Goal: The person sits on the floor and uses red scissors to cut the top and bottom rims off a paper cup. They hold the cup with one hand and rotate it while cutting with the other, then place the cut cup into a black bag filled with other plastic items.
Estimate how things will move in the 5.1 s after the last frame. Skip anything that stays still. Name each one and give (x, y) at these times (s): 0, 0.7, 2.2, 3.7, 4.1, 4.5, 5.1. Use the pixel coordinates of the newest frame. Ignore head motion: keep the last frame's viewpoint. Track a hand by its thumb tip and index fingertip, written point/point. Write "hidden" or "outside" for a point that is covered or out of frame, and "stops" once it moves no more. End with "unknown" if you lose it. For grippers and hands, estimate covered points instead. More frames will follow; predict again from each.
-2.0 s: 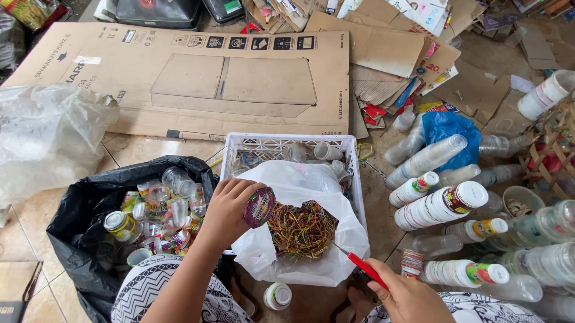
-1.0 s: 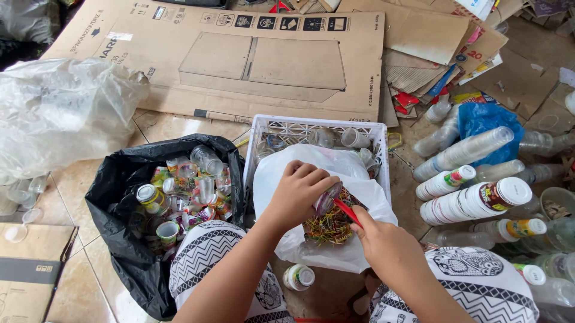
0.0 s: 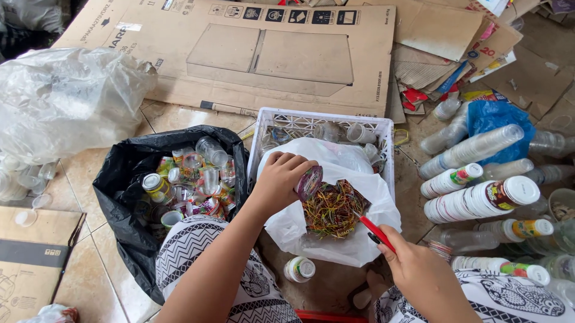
purple printed plastic cup: (307, 183) (331, 215) (334, 203) (309, 282) (309, 288) (307, 289) (303, 281)
red-handled cutter knife: (376, 231) (361, 225) (347, 224) (381, 269) (374, 269) (373, 269) (370, 264)
left hand: (302, 193)/(316, 164) (318, 221)/(344, 196) (330, 202)/(344, 183) (306, 304)/(315, 300) (306, 304)/(314, 307) (302, 306)/(307, 308) (297, 299)/(306, 298)
right hand: (381, 249)/(382, 230) (368, 241)/(368, 221) (354, 242)/(358, 224) (386, 282)/(387, 267) (377, 280)/(383, 263) (377, 281)/(383, 266) (372, 274)/(374, 262)

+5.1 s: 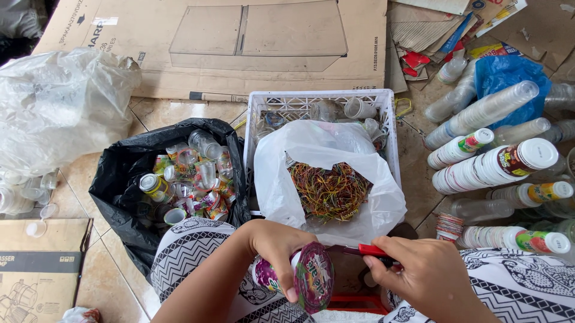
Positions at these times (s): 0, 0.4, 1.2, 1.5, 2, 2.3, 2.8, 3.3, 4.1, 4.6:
purple printed plastic cup: (298, 275) (304, 277) (299, 268) (295, 263) (294, 260) (294, 257) (294, 255) (302, 248) (312, 231) (312, 233)
red-handled cutter knife: (369, 251) (372, 253) (359, 244) (355, 240) (347, 243) (346, 245) (347, 251) (349, 250) (359, 241) (361, 241)
left hand: (291, 296)/(303, 291) (295, 299)/(311, 296) (296, 290)/(303, 285) (289, 287)/(302, 281) (289, 282)/(294, 277) (289, 279)/(293, 271) (291, 277)/(295, 268) (295, 272)/(305, 260) (309, 262)/(316, 240) (305, 262)/(316, 237)
right hand: (371, 263)/(374, 249) (369, 265)/(367, 246) (358, 252)/(363, 238) (352, 247)/(358, 233) (345, 250)/(351, 239) (342, 252)/(350, 246) (340, 260)/(343, 253) (344, 258)/(346, 256) (353, 246)/(351, 246) (353, 248)/(358, 249)

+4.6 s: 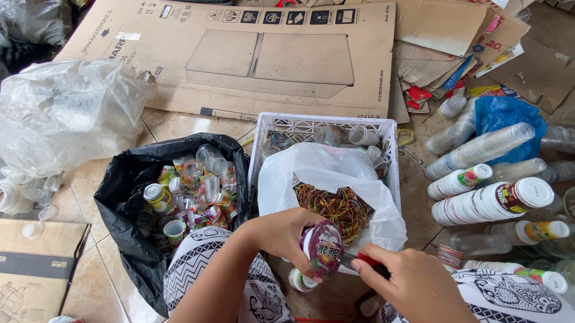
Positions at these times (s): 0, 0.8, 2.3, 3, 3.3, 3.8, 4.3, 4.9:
purple printed plastic cup: (321, 249) (320, 253) (277, 224) (312, 217) (337, 217) (359, 219) (359, 221) (341, 243)
red-handled cutter knife: (366, 261) (356, 258) (329, 230) (353, 223) (377, 232) (402, 240) (404, 243) (402, 273)
left hand: (313, 277)/(323, 253) (312, 280)/(326, 244) (286, 234)/(281, 198) (320, 221)/(312, 190) (342, 222)/(337, 190) (369, 230)/(368, 198) (374, 230)/(368, 197) (357, 223)/(350, 214)
right hand: (359, 267)/(362, 268) (349, 265)/(358, 263) (321, 235)/(330, 238) (347, 230)/(350, 223) (369, 238)/(371, 235) (397, 244)/(400, 241) (399, 249)/(398, 230) (381, 273)/(374, 257)

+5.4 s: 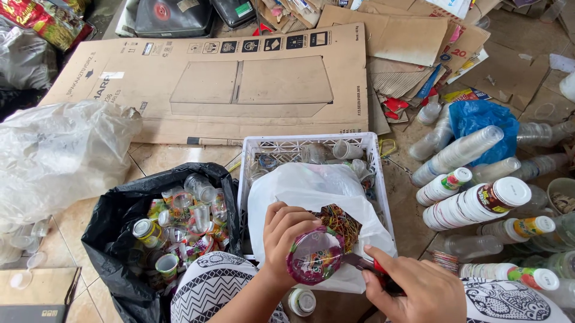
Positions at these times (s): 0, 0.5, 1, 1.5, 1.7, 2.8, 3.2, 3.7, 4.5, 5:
purple printed plastic cup: (314, 255) (326, 248) (332, 244) (336, 240) (336, 241) (327, 235) (322, 234) (323, 239) (344, 255) (351, 264)
red-handled cutter knife: (376, 267) (377, 261) (374, 260) (376, 253) (375, 257) (370, 249) (370, 249) (367, 253) (380, 261) (392, 259)
left hand: (331, 241)/(319, 224) (338, 244)/(328, 219) (341, 245)/(331, 216) (348, 244)/(335, 214) (346, 243)/(335, 214) (343, 234)/(323, 207) (341, 225)/(317, 205) (338, 230)/(316, 210) (350, 281)/(348, 211) (355, 286)/(356, 239)
right hand: (370, 274)/(372, 247) (368, 269)/(372, 247) (367, 272)/(372, 250) (365, 264)/(371, 247) (364, 267)/(367, 250) (359, 262)/(365, 246) (358, 260)/(362, 244) (355, 264)/(358, 249) (367, 264)/(384, 276) (379, 264)/(394, 270)

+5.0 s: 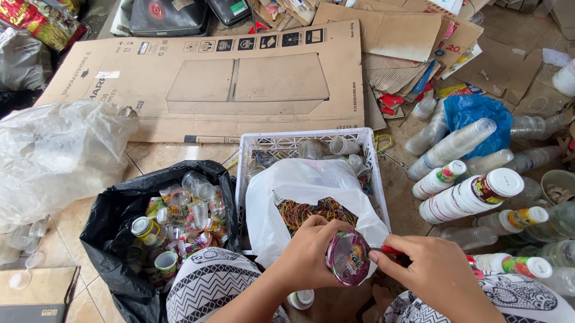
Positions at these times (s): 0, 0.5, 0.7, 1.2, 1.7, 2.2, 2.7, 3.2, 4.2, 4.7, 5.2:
purple printed plastic cup: (347, 257) (343, 249) (340, 247) (331, 245) (336, 244) (338, 239) (335, 235) (328, 232) (313, 221) stops
red-handled cutter knife: (387, 251) (383, 247) (381, 247) (383, 245) (381, 246) (377, 245) (373, 240) (370, 237) (358, 227) (356, 229) (353, 232)
left hand: (351, 278)/(351, 231) (349, 273)/(349, 229) (346, 268)/(346, 226) (339, 267)/(335, 221) (348, 262)/(341, 221) (347, 257)/(339, 216) (343, 249)/(336, 215) (339, 242)/(327, 215) (322, 227)/(305, 203) stops
right hand: (374, 256)/(390, 262) (369, 253)/(384, 253) (367, 253)/(382, 254) (369, 251)/(385, 248) (367, 252)/(381, 251) (363, 251)/(375, 252) (362, 248)/(368, 245) (360, 242)/(365, 240) (348, 232)/(358, 237) (344, 233)/(353, 239) (342, 235)/(349, 243)

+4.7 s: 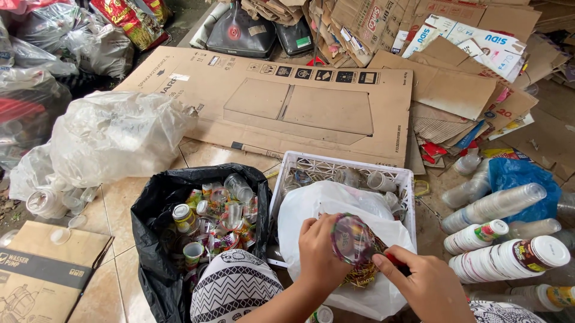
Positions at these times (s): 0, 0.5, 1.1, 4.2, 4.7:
purple printed plastic cup: (351, 240) (355, 239) (350, 229) (351, 307) (350, 308)
red-handled cutter knife: (391, 258) (387, 260) (385, 254) outside outside
left hand: (361, 245)/(346, 218) (361, 246)/(349, 217) (353, 225)/(341, 204) outside/(283, 281) (366, 316)/(279, 283)
right hand: (380, 258)/(385, 268) (377, 260)/(380, 272) (373, 253)/(376, 261) outside outside

